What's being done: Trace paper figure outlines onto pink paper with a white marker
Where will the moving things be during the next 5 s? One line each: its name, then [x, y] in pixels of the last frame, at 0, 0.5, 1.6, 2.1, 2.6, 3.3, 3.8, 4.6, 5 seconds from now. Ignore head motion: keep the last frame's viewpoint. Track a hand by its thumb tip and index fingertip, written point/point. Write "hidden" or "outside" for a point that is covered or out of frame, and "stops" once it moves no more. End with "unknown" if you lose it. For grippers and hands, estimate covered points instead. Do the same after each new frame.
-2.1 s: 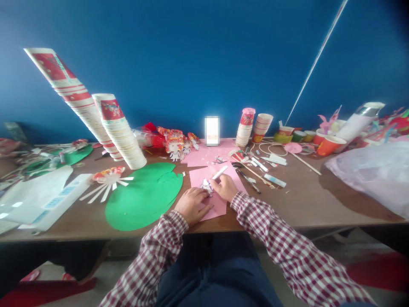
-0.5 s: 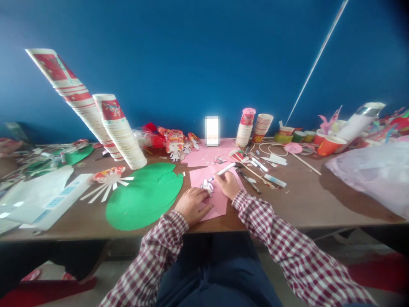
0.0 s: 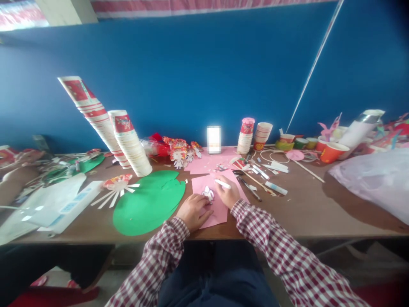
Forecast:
white marker: [222, 184] [219, 184] [221, 180] [228, 178] [227, 180] [227, 181] [226, 182] hidden hidden
left hand: [212, 211]/[212, 204] [199, 197]/[200, 194] [198, 198]/[199, 196] stops
right hand: [217, 182]/[213, 179] [223, 180]/[216, 175] [224, 184]/[223, 182] [231, 181]/[230, 178] [230, 182]/[229, 179] [228, 181]/[228, 178] [225, 181]/[224, 182] [217, 185]/[216, 184] [209, 183]/[211, 182]

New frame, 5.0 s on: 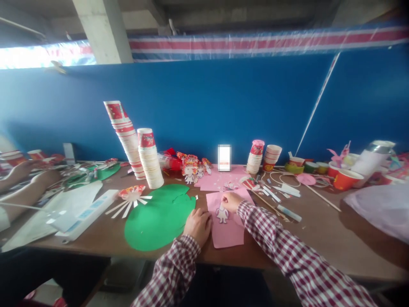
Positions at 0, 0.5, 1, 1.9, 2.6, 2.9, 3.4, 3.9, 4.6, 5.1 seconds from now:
white paper figure cutout: [222, 213] [222, 214] [214, 191] [203, 185] stops
red paper cup with pink base: [258, 148] [258, 148] [258, 148] [258, 148] [259, 144] [259, 143] [257, 140] [253, 165] [240, 247] [299, 216]
red paper cup with pink base: hidden hidden hidden hidden hidden hidden hidden hidden [225, 258] [231, 264]
left hand: [210, 218]/[213, 215] [210, 219]/[212, 217] [211, 220]/[212, 217] [210, 220]/[212, 216] [210, 221]/[211, 216] [210, 221]/[211, 216] [211, 220]/[212, 215] [209, 216]/[211, 210] [226, 272]/[230, 265] [226, 278]/[228, 266]
right hand: [220, 201]/[222, 201] [219, 203]/[221, 202] [217, 182]/[221, 187] [237, 159]/[238, 158] unknown

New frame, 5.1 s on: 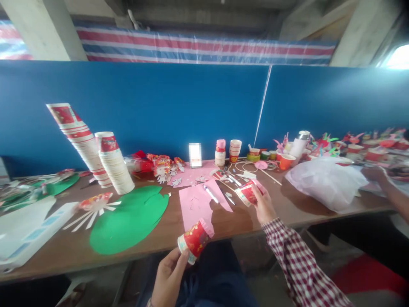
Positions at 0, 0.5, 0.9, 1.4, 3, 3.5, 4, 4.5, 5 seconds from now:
red paper cup with pink base: [248, 193] [244, 182] [241, 174] [214, 224] [194, 172] [206, 160] [221, 137] [218, 144] [218, 144]
red paper cup with pink base: [196, 240] [199, 241] [197, 233] [196, 223] [202, 177] [202, 173] [196, 175] [190, 172] [183, 174]
left hand: [190, 250]/[194, 242] [192, 251]/[196, 243] [191, 243]/[186, 231] [203, 242]/[206, 235] [192, 180]/[194, 182] [195, 175]/[197, 174] [190, 178]/[193, 176] [187, 174]/[189, 172] [181, 176]/[181, 176]

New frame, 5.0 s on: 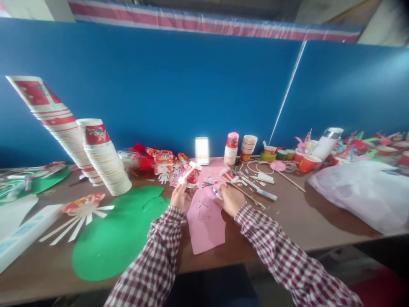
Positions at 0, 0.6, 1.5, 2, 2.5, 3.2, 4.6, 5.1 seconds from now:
white marker: [217, 194] [231, 186] hidden hidden hidden hidden hidden hidden
pink paper sheet with traced outline: [206, 217] [206, 217] [195, 220] [194, 220] [194, 220] [200, 202] [208, 203] [208, 203]
red paper cup with pink base: [190, 176] [182, 173] [185, 175] [185, 174] [187, 175] [189, 177] [194, 184] [203, 185]
scissors: hidden hidden [222, 191] [222, 191] [210, 191] [225, 175] [234, 179] [208, 193]
left hand: [188, 179]/[187, 178] [177, 179]/[178, 177] [179, 179]/[180, 178] [179, 179]/[180, 178] [183, 179]/[183, 179] [185, 181]/[185, 179] [198, 194]/[198, 192] [203, 194]/[202, 194]
right hand: [214, 199]/[219, 192] [226, 190]/[231, 190] [234, 195]/[235, 193] [226, 194]/[226, 193] [209, 197]/[214, 189] [221, 179]/[222, 178] [235, 181]/[237, 179] [207, 192]/[214, 172]

